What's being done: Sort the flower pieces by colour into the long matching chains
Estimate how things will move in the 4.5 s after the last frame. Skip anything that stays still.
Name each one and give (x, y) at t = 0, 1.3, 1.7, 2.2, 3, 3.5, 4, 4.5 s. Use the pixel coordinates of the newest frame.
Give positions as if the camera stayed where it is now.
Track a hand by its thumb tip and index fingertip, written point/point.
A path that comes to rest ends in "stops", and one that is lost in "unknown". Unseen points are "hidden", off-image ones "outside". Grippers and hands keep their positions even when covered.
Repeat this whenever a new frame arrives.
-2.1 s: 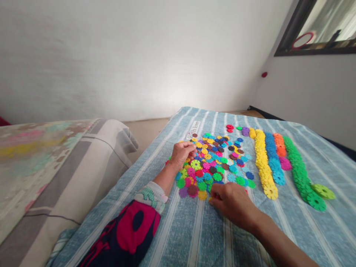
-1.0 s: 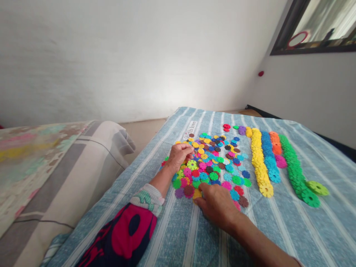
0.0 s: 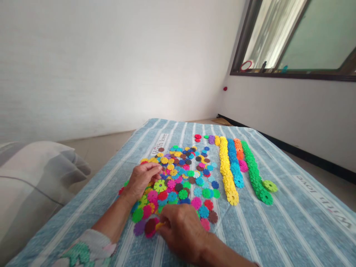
small yellow flower piece: (159, 225) (217, 143) (217, 144) stops
right hand: (165, 225)/(165, 227) (216, 142)/(218, 141) (210, 144)/(212, 145) (150, 224)/(153, 216) (161, 219)/(164, 217) (162, 217)/(164, 218) (164, 220)/(163, 226) (163, 219)/(163, 226)

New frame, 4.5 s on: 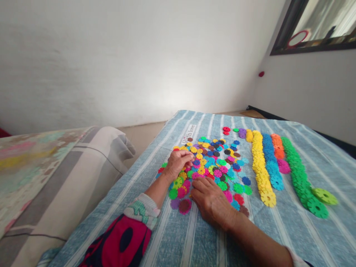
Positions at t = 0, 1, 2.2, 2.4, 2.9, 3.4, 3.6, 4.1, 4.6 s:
small yellow flower piece: hidden (180, 215) (188, 188) (207, 167) (248, 136) (247, 137) (247, 137) (248, 138) (249, 139)
right hand: (193, 197)/(193, 202) (182, 214)/(179, 216) (192, 189)/(193, 195) (210, 170)/(213, 178) (251, 134)/(250, 137) (246, 139)/(247, 136) (248, 138)/(249, 135) (240, 140)/(242, 140) (212, 180)/(215, 185)

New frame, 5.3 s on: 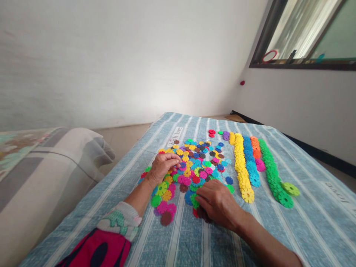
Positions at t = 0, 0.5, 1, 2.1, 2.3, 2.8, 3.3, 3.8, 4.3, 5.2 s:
small yellow flower piece: (167, 196) (167, 196) (167, 196) (167, 196) (167, 196) (167, 196) (167, 196) (169, 198) (168, 192) (166, 182)
right hand: (197, 196)/(202, 206) (196, 197)/(201, 207) (196, 197)/(201, 207) (195, 197)/(202, 207) (197, 196)/(201, 206) (192, 199)/(194, 208) (166, 201)/(171, 202) (169, 200)/(171, 201) (175, 181)/(174, 185) (172, 183)/(171, 185)

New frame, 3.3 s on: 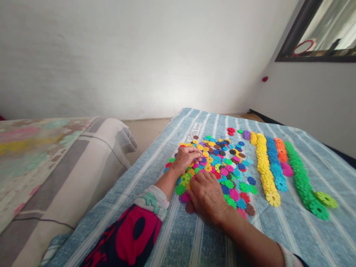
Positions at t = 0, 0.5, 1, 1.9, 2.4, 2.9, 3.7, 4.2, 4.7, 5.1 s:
small yellow flower piece: (188, 186) (191, 187) (190, 181) (189, 172) (248, 140) (251, 140) stops
left hand: (201, 155)/(202, 155) (200, 155)/(201, 154) (198, 155)/(201, 155) (199, 153)/(200, 152) (199, 151)/(200, 151) (199, 152)/(200, 153) (200, 154)/(200, 154) (204, 159)/(206, 160) (204, 162)/(205, 168) (207, 168)/(204, 170)
right hand: (189, 189)/(192, 191) (191, 188)/(192, 189) (196, 172)/(195, 175) (193, 173)/(193, 175) (248, 140)/(248, 140) (250, 138)/(252, 137) (242, 147)/(243, 150) (227, 191)/(228, 197) (224, 198)/(229, 205) (223, 199)/(228, 204)

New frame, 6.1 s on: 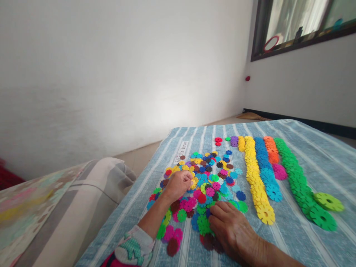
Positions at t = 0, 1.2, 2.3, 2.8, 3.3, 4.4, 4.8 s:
small yellow flower piece: (192, 182) (194, 180) (240, 143) (240, 144) (242, 148) stops
left hand: (191, 183)/(193, 181) (192, 181)/(192, 179) (236, 145)/(240, 146) (235, 146)/(237, 148) (233, 147)/(237, 147) (192, 187)/(190, 186) (192, 190)/(190, 190)
right hand: (208, 231)/(214, 234) (200, 235)/(211, 227) unknown

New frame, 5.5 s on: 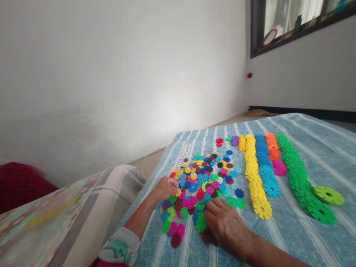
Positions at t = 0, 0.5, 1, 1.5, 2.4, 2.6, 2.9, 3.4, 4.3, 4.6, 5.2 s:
small yellow flower piece: (178, 193) (179, 193) (178, 194) (194, 171) (240, 144) (240, 145) (240, 145) (242, 150) stops
left hand: (179, 191)/(178, 190) (180, 195)/(178, 192) (181, 196)/(177, 192) (196, 172)/(192, 171) (237, 146)/(240, 144) (236, 146)/(240, 144) (236, 147)/(239, 147) (236, 147)/(238, 146) (160, 211)/(158, 217) (164, 211)/(165, 214) (179, 216)/(182, 213)
right hand: (204, 232)/(209, 227) (204, 232)/(209, 226) (203, 232)/(209, 226) (196, 227)/(206, 220) unknown

